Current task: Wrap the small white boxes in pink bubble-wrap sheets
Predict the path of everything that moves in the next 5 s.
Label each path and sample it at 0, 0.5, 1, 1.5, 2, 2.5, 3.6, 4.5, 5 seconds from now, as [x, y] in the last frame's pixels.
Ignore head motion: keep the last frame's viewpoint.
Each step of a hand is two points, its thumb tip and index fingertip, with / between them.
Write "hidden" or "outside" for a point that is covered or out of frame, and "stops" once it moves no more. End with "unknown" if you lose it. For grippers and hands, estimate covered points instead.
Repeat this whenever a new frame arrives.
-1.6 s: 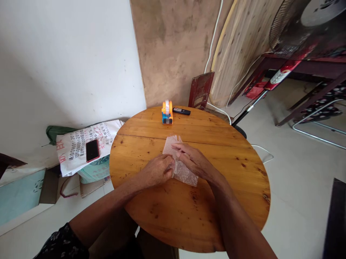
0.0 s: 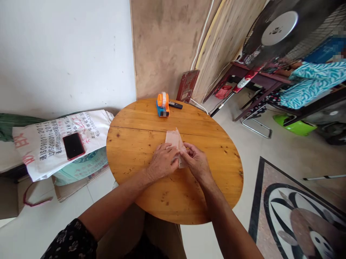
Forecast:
pink bubble-wrap sheet: [175, 146] [176, 148] [176, 146] [177, 148] [176, 148] [175, 148] [174, 146] [173, 156] [176, 159]
left hand: [175, 159]/[179, 156] [174, 158]/[176, 145] [175, 157]/[175, 149] [175, 158]/[176, 152] [177, 158]/[182, 152] [177, 158]/[181, 156] [177, 157]/[178, 154] [176, 156]/[171, 143] [172, 158]/[176, 156]
right hand: [180, 151]/[180, 144] [183, 156]/[179, 146] [184, 158]/[178, 145] [188, 138]/[185, 136] [177, 146]/[174, 147] [178, 137]/[181, 138] [175, 131]/[178, 133] [179, 159]/[179, 161] [180, 161]/[181, 163]

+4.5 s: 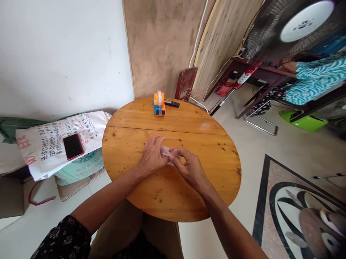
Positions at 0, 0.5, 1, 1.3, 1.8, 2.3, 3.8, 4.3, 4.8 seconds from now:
left hand: [170, 153]/[166, 140] [166, 156]/[171, 153] [162, 163]/[168, 152] [161, 162]/[170, 152] [168, 148]/[167, 149] [168, 138]/[172, 146] [172, 147]/[172, 142] [171, 148]/[171, 141] [173, 152]/[171, 144]
right hand: [171, 156]/[172, 158] [173, 158]/[174, 160] [173, 168]/[168, 167] [173, 167]/[169, 166] [173, 140]/[174, 142] [173, 147]/[173, 132] [169, 151]/[168, 143] [182, 140]/[179, 139] [173, 143]/[171, 143]

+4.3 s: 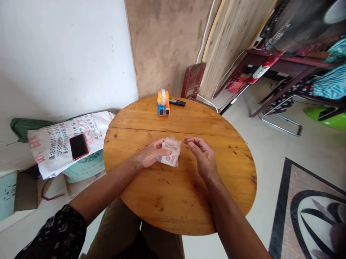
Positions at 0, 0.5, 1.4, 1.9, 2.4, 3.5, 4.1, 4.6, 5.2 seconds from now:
pink bubble-wrap sheet: [171, 152] [172, 156] [169, 153] [172, 156] [173, 159] [169, 157] [170, 156] [168, 155] [168, 154]
left hand: [173, 152]/[174, 144] [175, 157]/[173, 147] [172, 148]/[171, 144] [173, 154]/[174, 148] [174, 157]/[176, 152] [168, 150]/[170, 150] [168, 149]/[169, 149] [166, 149]/[168, 147] [163, 148]/[164, 143]
right hand: [186, 144]/[182, 142] [176, 146]/[174, 146] [171, 155]/[172, 146] [175, 151]/[174, 146] [180, 146]/[180, 148] [173, 153]/[169, 154] [178, 157]/[177, 141] [172, 161]/[170, 141] [171, 163]/[171, 141]

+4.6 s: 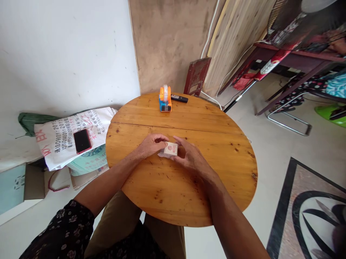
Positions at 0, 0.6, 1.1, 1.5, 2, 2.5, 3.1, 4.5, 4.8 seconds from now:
pink bubble-wrap sheet: [169, 150] [169, 149] [169, 148] [170, 148] [172, 151] [175, 153] [175, 153] [177, 156] [177, 153]
small white box with red logo: [171, 150] [170, 149] [171, 147] [170, 146] [173, 150] [175, 154] [175, 153] [168, 166] [169, 162]
left hand: [167, 144]/[169, 143] [164, 143]/[166, 139] [165, 140]/[165, 136] [167, 142]/[167, 136] [171, 150]/[172, 138] [174, 164]/[179, 136] [175, 163]/[177, 132] [166, 139]/[169, 136] [166, 137]/[166, 136]
right hand: [173, 157]/[171, 137] [172, 158]/[172, 136] [175, 152]/[175, 137] [175, 148]/[174, 146] [183, 140]/[179, 142] [195, 133]/[191, 135] [178, 142]/[177, 144] [188, 136]/[187, 141] [191, 134]/[190, 136]

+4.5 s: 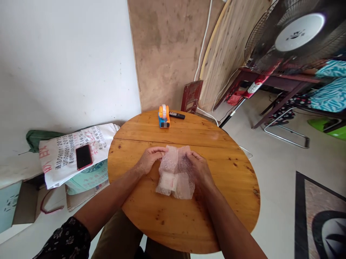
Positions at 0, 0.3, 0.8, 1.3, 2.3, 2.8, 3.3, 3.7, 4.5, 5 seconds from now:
pink bubble-wrap sheet: [176, 172] [176, 169] [176, 168] [171, 163] [168, 175] [168, 178] [168, 179] [168, 179] [169, 173] [168, 173]
small white box with red logo: [168, 182] [169, 178] [170, 178] [170, 173] [170, 175] [170, 175] [169, 174] [215, 174] [217, 180] [217, 180]
left hand: [165, 154]/[168, 151] [165, 153]/[165, 152] [162, 151]/[159, 153] [152, 149]/[152, 145] [156, 167]/[161, 167] [153, 190]/[161, 163] [168, 189]/[170, 154] [168, 194]/[172, 163] [168, 191]/[171, 161] [163, 187]/[164, 164]
right hand: [185, 152]/[185, 157] [188, 150]/[187, 152] [188, 149]/[186, 152] [192, 152]/[195, 147] [183, 205]/[182, 213] [190, 171]/[184, 166] [172, 181]/[169, 166] [213, 178]/[216, 165] [177, 162]/[176, 153] [179, 161]/[179, 154]

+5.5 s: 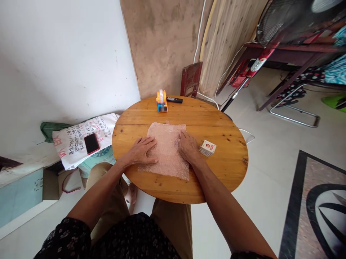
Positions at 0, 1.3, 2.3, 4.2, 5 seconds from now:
small white box with red logo: [208, 148] [208, 148] [166, 148] [163, 147] [163, 148]
left hand: [156, 161]/[157, 142] [173, 176]/[174, 159] [157, 160]/[158, 146] [101, 163]/[101, 155] [101, 166]/[102, 165]
right hand: [179, 139]/[179, 133] [193, 143]/[196, 132] [168, 154]/[165, 141] [165, 150]/[167, 142] [164, 150]/[167, 143]

